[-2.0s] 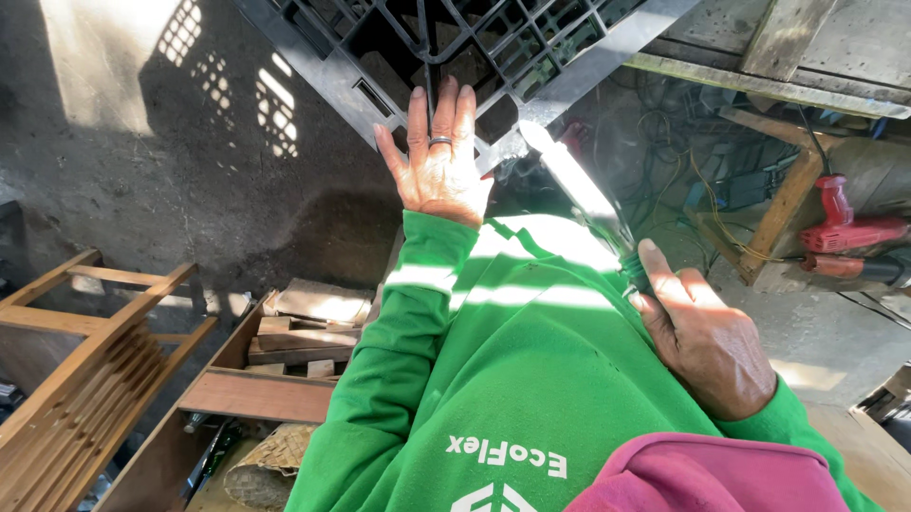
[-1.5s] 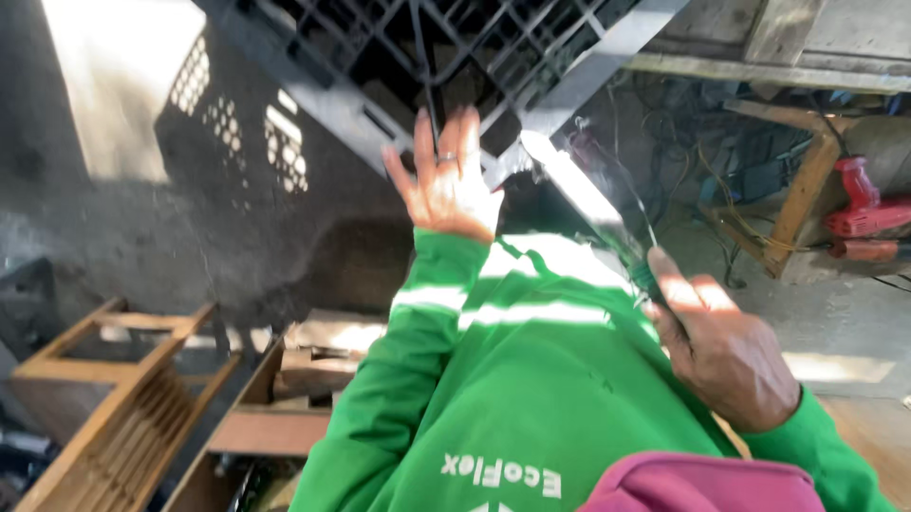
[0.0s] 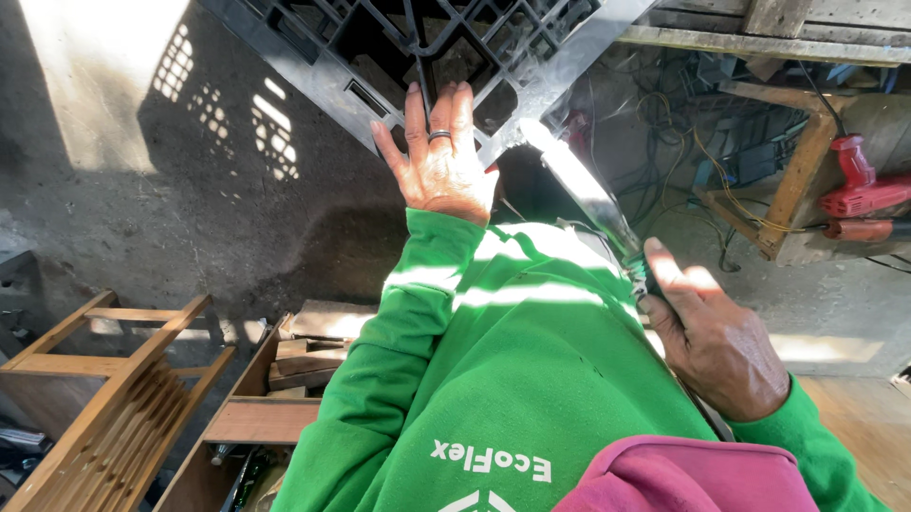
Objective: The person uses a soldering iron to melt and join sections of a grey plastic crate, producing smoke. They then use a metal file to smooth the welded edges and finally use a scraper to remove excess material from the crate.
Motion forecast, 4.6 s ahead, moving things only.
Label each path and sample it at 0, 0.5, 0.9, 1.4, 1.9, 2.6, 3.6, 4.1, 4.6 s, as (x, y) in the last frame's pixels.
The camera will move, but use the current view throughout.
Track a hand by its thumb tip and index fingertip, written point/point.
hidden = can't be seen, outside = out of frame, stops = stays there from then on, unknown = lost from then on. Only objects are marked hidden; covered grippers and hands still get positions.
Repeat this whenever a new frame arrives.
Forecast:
soldering iron with flat blade and taped green handle: (631, 256) (622, 257) (612, 256) (612, 251) (629, 240) (626, 246) (631, 238) (633, 237) (625, 250)
left hand: (501, 169)/(460, 84) (503, 165)/(466, 73) (508, 158)/(477, 64) (503, 161)/(474, 66) (506, 164)/(471, 73) (506, 167)/(468, 70) (501, 162)/(470, 72) (504, 160)/(472, 70) (503, 150)/(475, 75)
right hand: (644, 299)/(652, 233) (632, 305)/(641, 244) (614, 312)/(632, 255) (612, 302)/(628, 247) (627, 289)/(645, 229) (632, 296)/(643, 231) (643, 291)/(653, 223) (639, 286)/(651, 227) (630, 294)/(643, 235)

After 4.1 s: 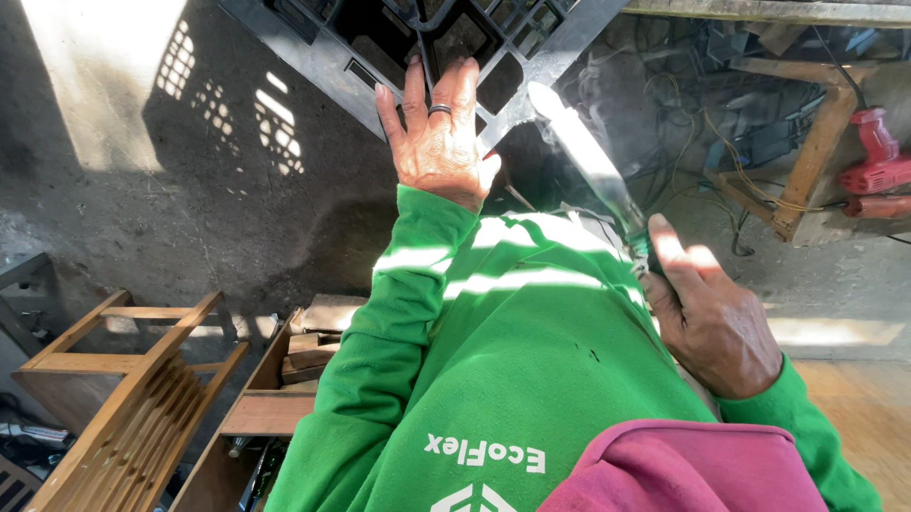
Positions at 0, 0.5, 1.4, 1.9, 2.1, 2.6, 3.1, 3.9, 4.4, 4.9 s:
left hand: (503, 153)/(465, 59) (501, 142)/(469, 64) (506, 144)/(468, 49) (507, 139)/(469, 45) (501, 147)/(465, 51) (491, 144)/(459, 47) outside outside outside outside
right hand: (642, 281)/(654, 220) (633, 289)/(646, 228) (622, 281)/(637, 221) (644, 275)/(656, 212) (634, 288)/(646, 229) (633, 278)/(652, 221) (624, 295)/(641, 249) (622, 288)/(647, 235) (618, 296)/(645, 239) (627, 287)/(656, 235)

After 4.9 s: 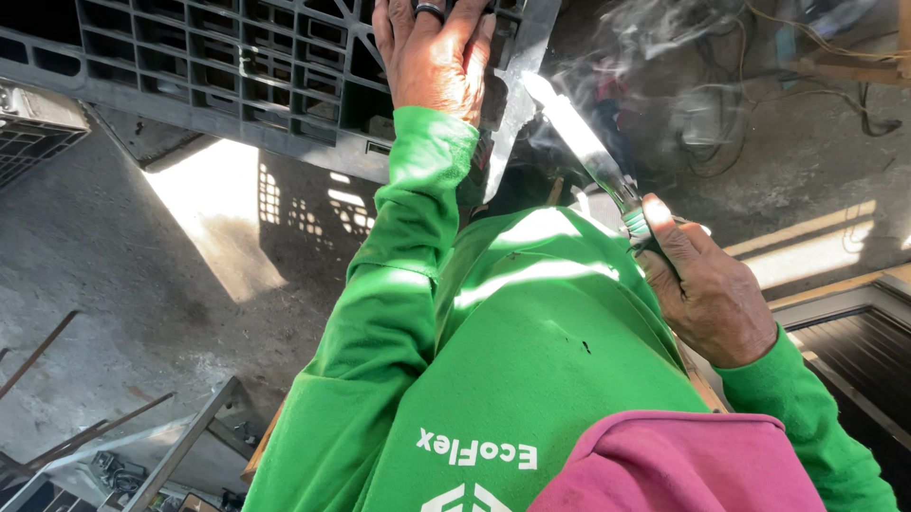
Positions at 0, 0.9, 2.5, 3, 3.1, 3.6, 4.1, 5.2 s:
soldering iron with flat blade and taped green handle: (631, 210) (623, 236) (639, 239) (624, 254) (622, 253) (614, 246) (611, 243) (620, 252)
left hand: (489, 12)/outside (495, 18)/outside (489, 22)/(477, 17) unknown
right hand: (640, 262)/(648, 202) (676, 253)/(633, 254) (668, 291)/(660, 230) (680, 268)/(636, 284) (676, 265)/(647, 301) (673, 261)/(663, 315) (668, 262)/(658, 325) (636, 305)/(638, 242)

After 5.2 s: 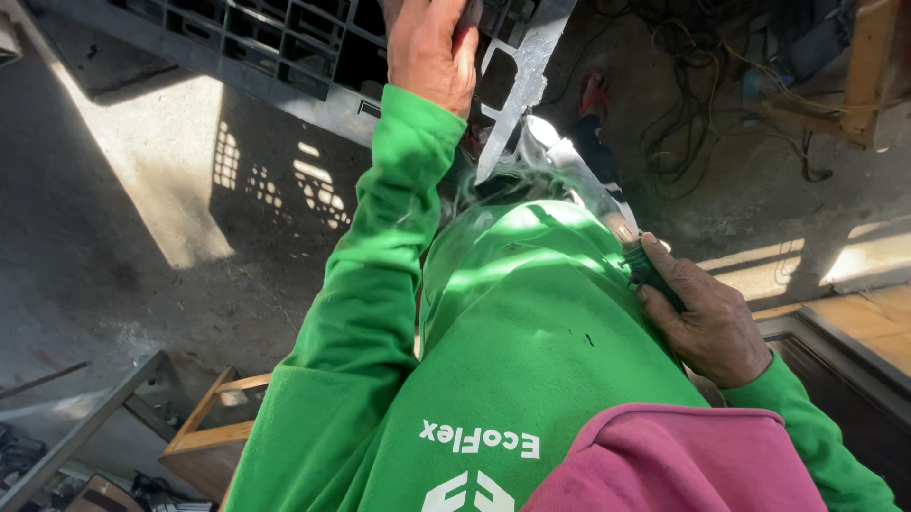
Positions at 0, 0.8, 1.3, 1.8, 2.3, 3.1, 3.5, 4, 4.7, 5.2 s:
soldering iron with flat blade and taped green handle: (629, 245) (626, 243) (633, 238) (619, 231) (621, 231) (641, 229) (648, 202) (662, 187) (679, 154) (671, 176)
right hand: (641, 298)/(649, 236) (634, 292)/(640, 232) (642, 298)/(653, 227) (628, 289)/(638, 225) (632, 290)/(643, 222) (658, 291)/(660, 221) (668, 262)/(668, 190) (679, 246)/(681, 176) (708, 220)/(709, 144) (706, 230)/(691, 156)

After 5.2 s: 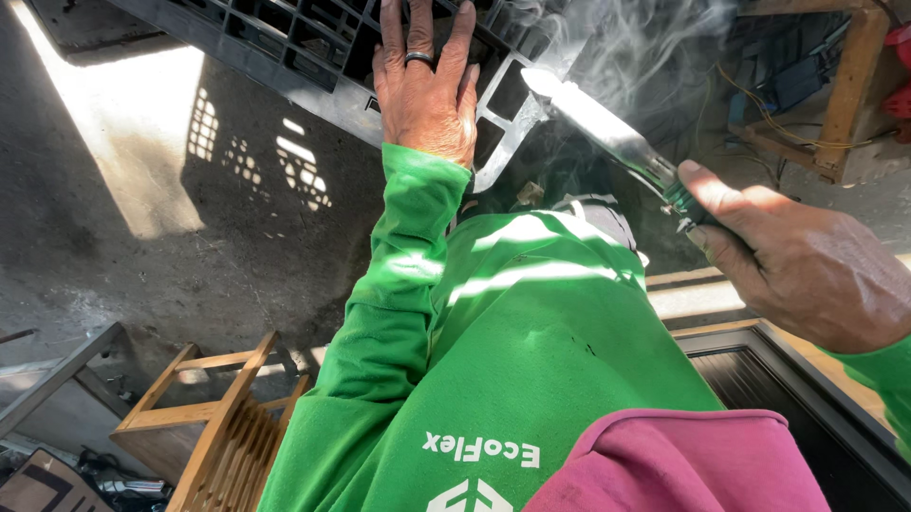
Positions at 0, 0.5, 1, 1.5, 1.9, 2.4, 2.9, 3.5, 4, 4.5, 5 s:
soldering iron with flat blade and taped green handle: (672, 188) (668, 164) (675, 178) (689, 175) (664, 199) (633, 210) (638, 192) outside outside outside outside
left hand: (473, 64)/(471, 9) (458, 68)/(456, 13) (446, 64)/(444, 15) (452, 68)/(452, 17) (449, 66)/(448, 18) (448, 61)/(445, 10) (454, 63)/(451, 12) (687, 95)/(707, 16) outside outside unknown
right hand: (702, 243)/(693, 170) (699, 220)/(686, 147) (712, 223)/(689, 156) (714, 231)/(702, 162) (695, 248)/(678, 185) (660, 265)/(649, 204) (657, 254)/(654, 192) outside outside outside outside

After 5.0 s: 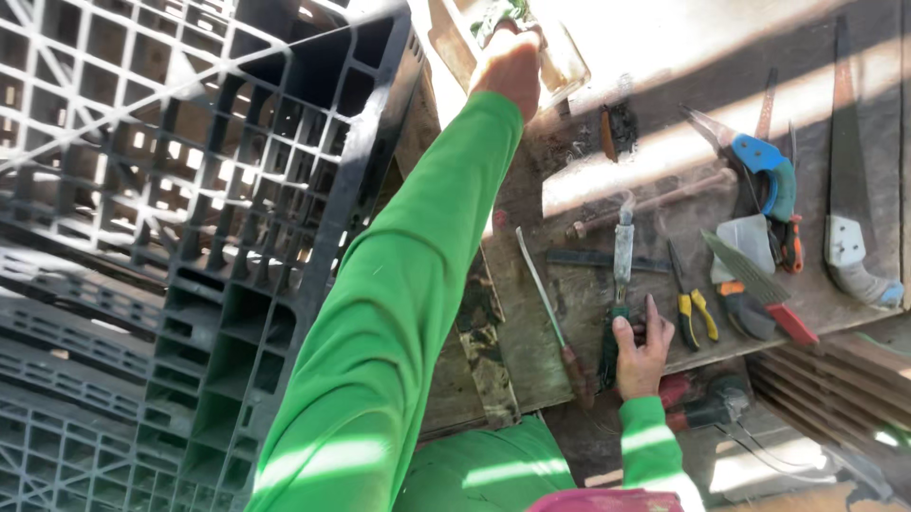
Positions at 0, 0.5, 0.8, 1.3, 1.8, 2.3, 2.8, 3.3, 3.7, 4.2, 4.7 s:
soldering iron with flat blade and taped green handle: (619, 299) (619, 299) (619, 299) (619, 299) (619, 299) (619, 299) (619, 299) (619, 299) (619, 299) (619, 299) (827, 373)
wet green rag: (498, 18) (552, 29) outside (399, 46) (423, 430) outside outside outside outside (466, 470) hidden
left hand: (534, 65)/(539, 53) outside (518, 56)/(514, 45) (401, 57)/(396, 44) (423, 413)/(412, 393) outside outside outside outside (467, 485)/(438, 438) (718, 191)/(698, 182)
right hand: (616, 324)/(648, 298) (653, 264)/(708, 225) (618, 195)/(670, 139) (538, 180)/(544, 119) (427, 452)/(400, 419) outside outside/(390, 504) outside/(367, 498) outside (466, 459)/(456, 439) (847, 405)/(832, 387)

